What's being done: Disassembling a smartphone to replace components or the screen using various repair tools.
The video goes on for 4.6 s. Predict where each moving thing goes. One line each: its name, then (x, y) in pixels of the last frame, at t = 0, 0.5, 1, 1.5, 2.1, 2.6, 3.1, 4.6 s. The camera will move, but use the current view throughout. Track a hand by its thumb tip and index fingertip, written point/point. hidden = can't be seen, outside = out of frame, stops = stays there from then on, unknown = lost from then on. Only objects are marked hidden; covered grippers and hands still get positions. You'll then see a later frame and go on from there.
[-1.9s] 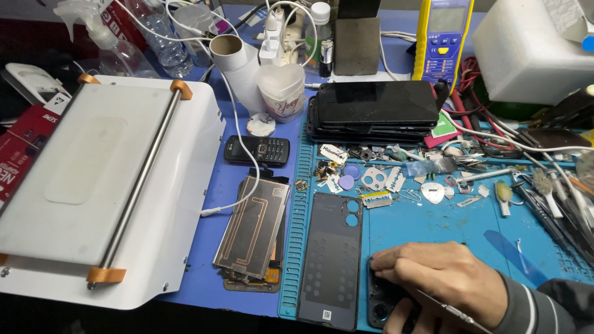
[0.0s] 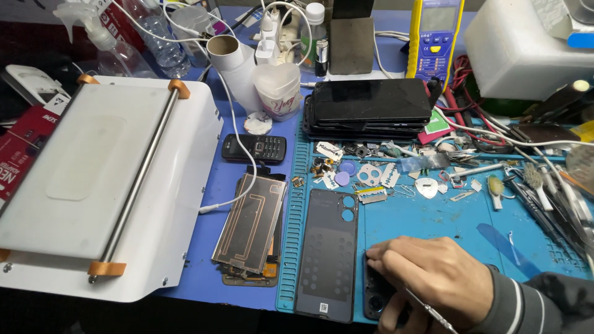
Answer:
opened smartphone with exposed battery: hidden hidden (391, 290) (401, 309) (428, 309) (435, 311) (439, 303) (448, 327)
metal spatula pry tool: (429, 309) (442, 307) (446, 293) (452, 319) (436, 313) (451, 306) hidden (538, 297)
right hand: (382, 278)/(384, 267) (394, 267)/(397, 265) (397, 272)/(400, 268) (394, 298)/(395, 292) (392, 287)/(404, 282) (421, 292)/(414, 283) outside (477, 212)/(495, 187)

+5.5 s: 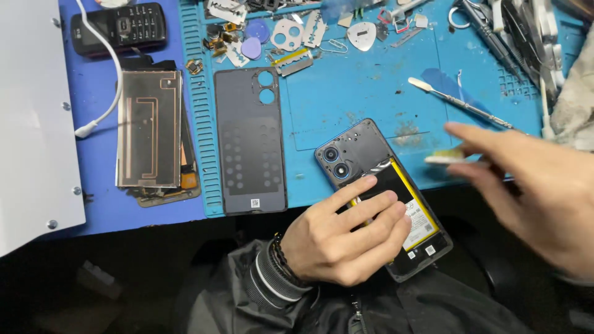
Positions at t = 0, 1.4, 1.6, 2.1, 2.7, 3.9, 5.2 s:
opened smartphone with exposed battery: (383, 199) (385, 203) (383, 206) (381, 207) (381, 208) (382, 211) (388, 216)
small white brush with yellowish bristles: (450, 157) (395, 165) (367, 106) (346, 144) (362, 129) (372, 142) (391, 165)
left hand: (398, 225)/(404, 220) (404, 224)/(415, 220) (401, 223)/(411, 221) (397, 228)/(406, 224) (399, 230)/(406, 225) (399, 231)/(407, 227) (406, 234)/(412, 232)
right hand: (461, 167)/(452, 134) (418, 169)/(417, 162) (391, 124)/(393, 115) (374, 146)/(381, 142) (376, 139)/(387, 140) (396, 164)/(403, 162) (405, 173)/(418, 179)

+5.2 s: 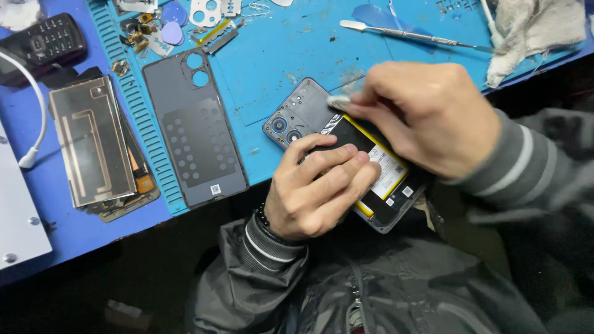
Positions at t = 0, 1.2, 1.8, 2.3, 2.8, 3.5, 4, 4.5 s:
opened smartphone with exposed battery: (347, 154) (354, 154) (358, 129) (348, 133) (340, 133) (332, 132) (329, 134) (336, 133)
metal spatula pry tool: (418, 37) (418, 37) (418, 42) (498, 46) (449, 128) (389, 99) (369, 96) (478, 113)
small white brush with yellowish bristles: (343, 102) (462, 10) (419, 8) stops
left hand: (369, 167)/(373, 163) (377, 168)/(385, 162) (389, 127)/(390, 100) (376, 132)/(384, 108) (370, 130)/(375, 111) (360, 129)/(364, 116) (357, 133)/(360, 115) (360, 129)/(365, 114)
right hand: (361, 108)/(373, 110) (485, 29)/(476, 13) (462, 53)/(465, 53) (468, 76)/(483, 45) (421, 133)/(402, 130) (390, 135)/(377, 126) (361, 125)/(368, 119) (531, 116)/(502, 113)

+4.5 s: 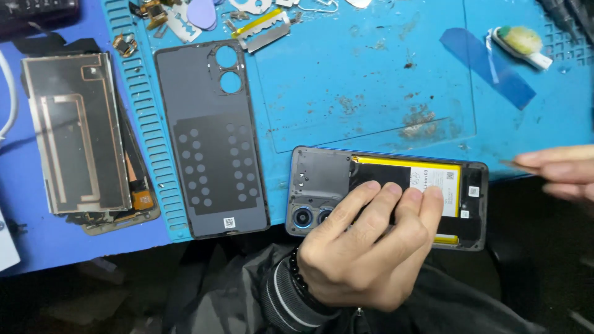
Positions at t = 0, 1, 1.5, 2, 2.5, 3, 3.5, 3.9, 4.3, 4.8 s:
opened smartphone with exposed battery: (387, 198) (401, 200) (396, 209) (464, 239) (430, 186) (442, 205) (452, 210) (450, 239) (459, 240) (455, 246)
metal spatula pry tool: (524, 169) (516, 206) (569, 71) (592, 11) hidden hidden hidden hidden hidden outside
small white brush with yellowish bristles: (521, 45) (521, 45) (521, 45) (521, 45) (543, 17) (545, 13) (558, 8) (559, 42) stops
left hand: (421, 202)/(435, 189) (433, 210)/(446, 195) (440, 213)/(471, 202) (489, 288)/(481, 295) (417, 224)/(465, 230) (433, 244)/(485, 232) (444, 241)/(492, 238) (462, 263)/(490, 245) (469, 255)/(501, 237) (473, 261)/(498, 237)
right hand: (580, 186)/(546, 171) (446, 197)/(436, 187) unknown

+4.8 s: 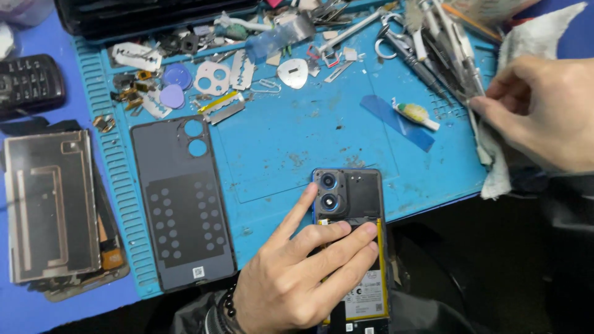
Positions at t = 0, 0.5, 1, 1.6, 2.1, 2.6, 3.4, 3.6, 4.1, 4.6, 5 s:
opened smartphone with exposed battery: (351, 255) (344, 246) (346, 230) (344, 240) (346, 247) (345, 251) (344, 249) (344, 248) (340, 242) stops
metal spatula pry tool: (473, 82) (461, 130) (448, 182) (426, 242) (445, 233) (432, 236) (451, 183) (434, 181) (433, 185) (431, 183) (426, 187)
left hand: (363, 263)/(374, 243) (355, 248)/(359, 238) (360, 229)/(371, 217) (359, 242)/(367, 225) (358, 247)/(363, 233) (359, 251)/(365, 240) (355, 247)/(359, 237) (354, 245)/(359, 234) (353, 241)/(357, 232) stops

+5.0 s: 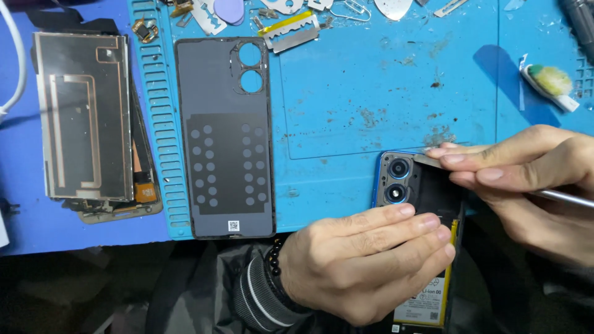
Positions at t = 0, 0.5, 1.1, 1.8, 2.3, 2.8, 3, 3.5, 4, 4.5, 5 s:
opened smartphone with exposed battery: (416, 249) (419, 253) (419, 251) (418, 253) (423, 254) (422, 253) (421, 254) (422, 253) (418, 255) (416, 257) (416, 262)
metal spatula pry tool: (548, 193) (551, 203) (549, 208) (548, 207) (546, 208) (543, 208) (541, 208) (547, 200) (529, 202) (523, 213) (527, 225)
left hand: (433, 254)/(447, 245) (434, 256)/(449, 248) (437, 256)/(449, 248) (435, 256)/(448, 248) (437, 258)/(450, 250) (439, 258)/(452, 250) (440, 257)/(453, 249) (441, 258)/(452, 250) (436, 259)/(448, 250) (433, 261)/(450, 249) (434, 268)/(445, 259)
right hand: (468, 182)/(455, 177) (469, 185)/(466, 182) (469, 188)/(464, 188) (467, 189)/(468, 194) (467, 192)/(480, 195) (464, 189)/(464, 194) (469, 190)/(478, 192) (473, 186)/(494, 181) (453, 187)/(475, 186) (445, 193)/(457, 189) (443, 209)/(442, 202)

